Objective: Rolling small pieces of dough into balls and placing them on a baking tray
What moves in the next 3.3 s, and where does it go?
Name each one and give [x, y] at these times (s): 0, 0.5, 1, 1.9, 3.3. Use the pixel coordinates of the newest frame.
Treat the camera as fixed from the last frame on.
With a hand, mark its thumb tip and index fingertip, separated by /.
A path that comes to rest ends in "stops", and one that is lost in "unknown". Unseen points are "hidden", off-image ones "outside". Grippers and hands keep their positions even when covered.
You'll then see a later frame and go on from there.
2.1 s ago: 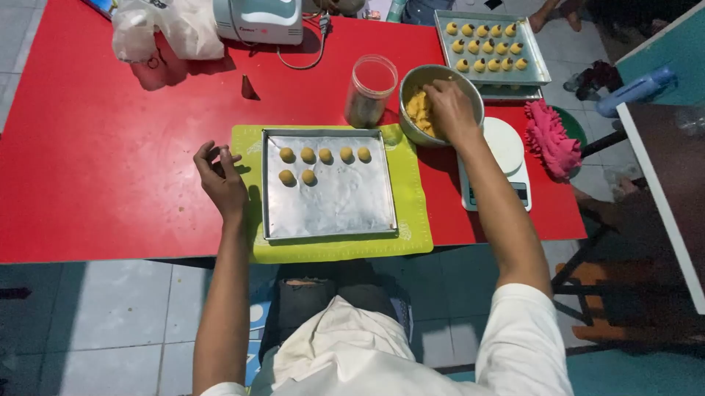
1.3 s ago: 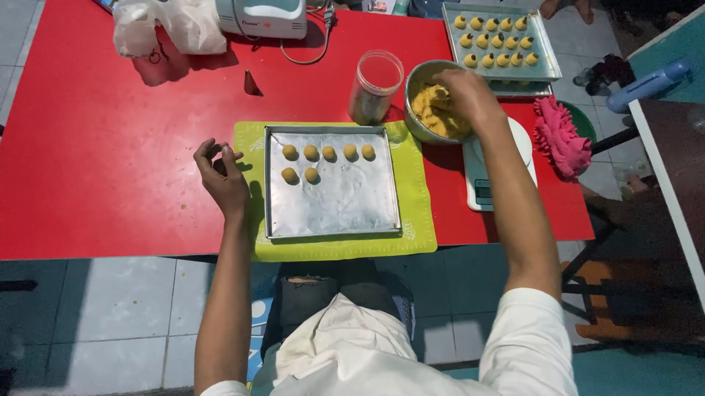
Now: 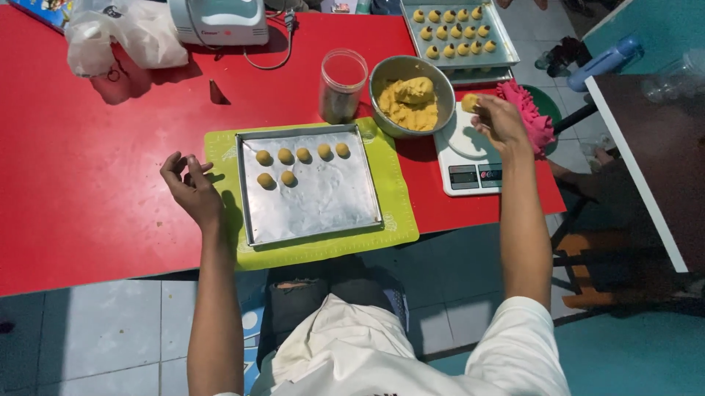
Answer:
small yellow dough ball: [470, 102] [472, 127] stops
right hand: [478, 99]/[475, 95] [492, 115]/[492, 111] [487, 118]/[487, 113] [485, 113]/[487, 104] [468, 129]/[480, 124]

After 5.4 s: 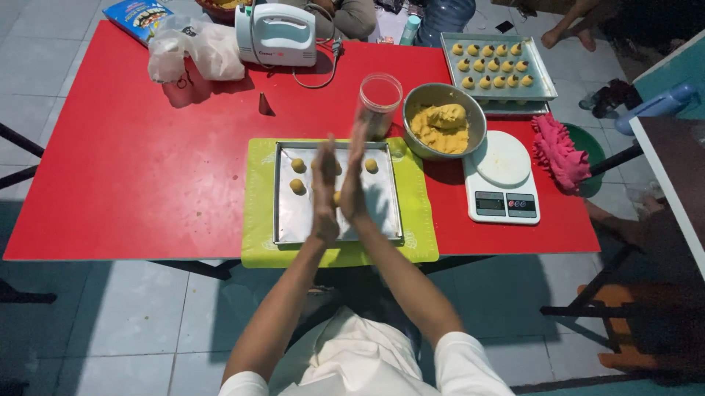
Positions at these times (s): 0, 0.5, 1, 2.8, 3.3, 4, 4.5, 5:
small yellow dough ball: [337, 198] [331, 201] [325, 204] [327, 204] [324, 200] [316, 205] [334, 198] [317, 206]
left hand: [321, 222]/[321, 145] [333, 224]/[331, 154] [337, 220]/[323, 154] [326, 212]/[312, 151] [310, 228]/[298, 142] [294, 210]/[288, 138] [328, 226]/[323, 152] [292, 200]/[284, 135]
right hand: [368, 149]/[377, 119] [352, 177]/[346, 136] [341, 168]/[342, 135] [378, 166]/[357, 135] [350, 169]/[336, 144] [351, 154]/[355, 121] [361, 148]/[365, 118] [374, 167]/[358, 131]

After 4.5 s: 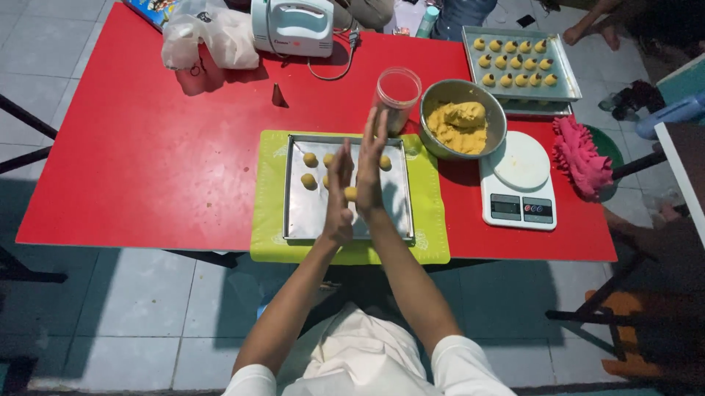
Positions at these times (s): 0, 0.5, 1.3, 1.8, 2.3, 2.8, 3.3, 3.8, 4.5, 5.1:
small yellow dough ball: [350, 194] [333, 200] [346, 191] [345, 199] [337, 197] [352, 194] [334, 194] [348, 192] [342, 194] [354, 170]
left hand: [345, 223]/[341, 145] [309, 195]/[303, 126] [320, 197]/[325, 136] [327, 182]/[330, 136] [312, 174]/[319, 131] [328, 196]/[336, 144] [315, 184]/[315, 128] [325, 197]/[330, 135] [327, 200]/[319, 134] [236, 162]/[238, 131]
right hand: [381, 143]/[386, 111] [393, 162]/[378, 124] [369, 163]/[375, 117] [395, 156]/[380, 118] [386, 158]/[374, 119] [389, 163]/[377, 118] [394, 164]/[364, 133] [391, 169]/[363, 137] [377, 156]/[358, 133] [347, 180]/[352, 158]

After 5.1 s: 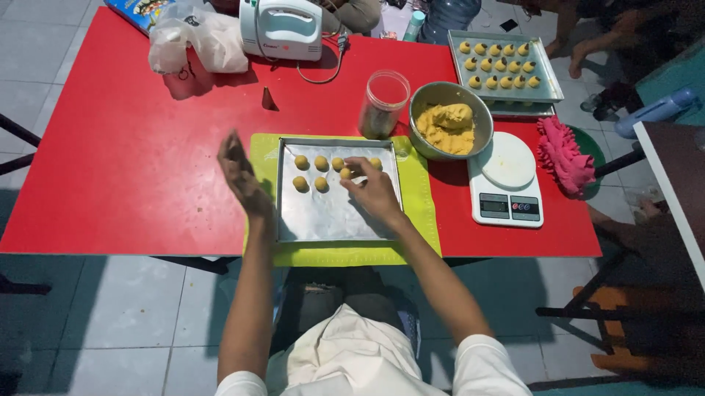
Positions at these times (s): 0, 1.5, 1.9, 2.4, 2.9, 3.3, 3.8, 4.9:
small yellow dough ball: hidden hidden hidden [453, 106] [453, 104] [460, 101] [519, 145] [507, 155]
left hand: [227, 167]/[229, 136] [227, 164]/[216, 148] stops
right hand: [339, 184]/[343, 162] [435, 114]/[431, 115] [435, 116]/[436, 114] [447, 114]/[445, 98] [447, 104]/[446, 100] [468, 100]/[466, 90] [527, 142]/[528, 140] [453, 122]/[455, 114]

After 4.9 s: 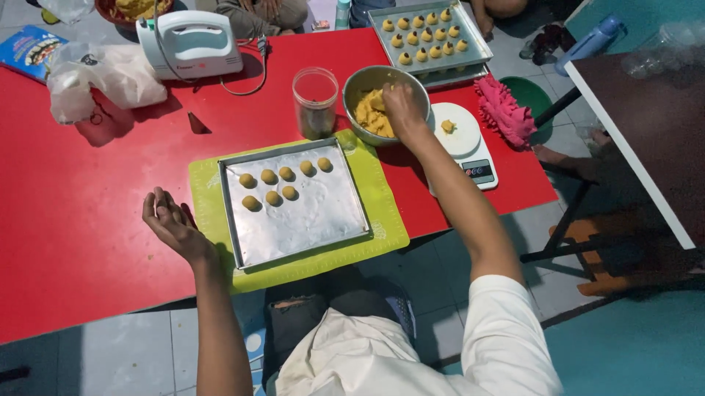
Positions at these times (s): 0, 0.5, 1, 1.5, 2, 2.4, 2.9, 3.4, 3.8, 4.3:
small yellow dough ball: [447, 126] [447, 126] [447, 126] [447, 126] [447, 126] [447, 126] [447, 126] [448, 126] [454, 114] [352, 177]
left hand: [156, 207]/[148, 194] [155, 208]/[147, 196] [159, 209]/[154, 195] [157, 211]/[152, 196] [157, 211]/[152, 196] [162, 206]/[160, 198] [167, 203]/[165, 198] [168, 204]/[165, 198] [165, 205]/[157, 199] [227, 193]/[222, 178]
right hand: [390, 104]/[390, 95] [400, 96]/[403, 85] [394, 99]/[395, 96] [442, 98]/[440, 92] [455, 117]/[452, 112] [464, 115]/[460, 110] [463, 114]/[460, 108] [449, 119]/[453, 120] [448, 121]/[459, 105] [353, 169]/[355, 165]

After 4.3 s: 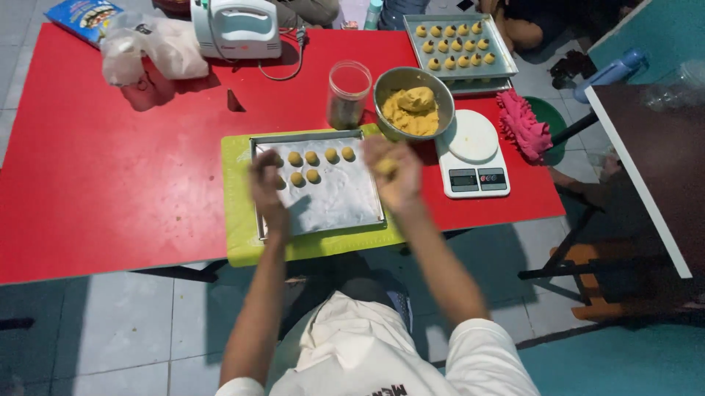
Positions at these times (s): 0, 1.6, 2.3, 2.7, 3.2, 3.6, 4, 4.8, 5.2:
small yellow dough ball: [386, 167] [324, 180] [314, 178] [328, 176] [321, 184] [328, 173] [334, 175] [321, 177] [327, 179]
left hand: [272, 164]/[268, 150] [314, 184]/[310, 127] [295, 175]/[303, 119] [324, 187]/[313, 127] [312, 182]/[310, 122] [330, 189]/[325, 131] [329, 186]/[324, 132] [321, 182]/[318, 124] [302, 178]/[309, 121]
right hand: [387, 160]/[389, 157] [349, 131]/[356, 103] [353, 135]/[354, 110] [359, 132]/[360, 105] [360, 141]/[360, 110] [363, 140]/[348, 110] [347, 132]/[346, 102] [335, 141]/[336, 112] [343, 144]/[345, 113]

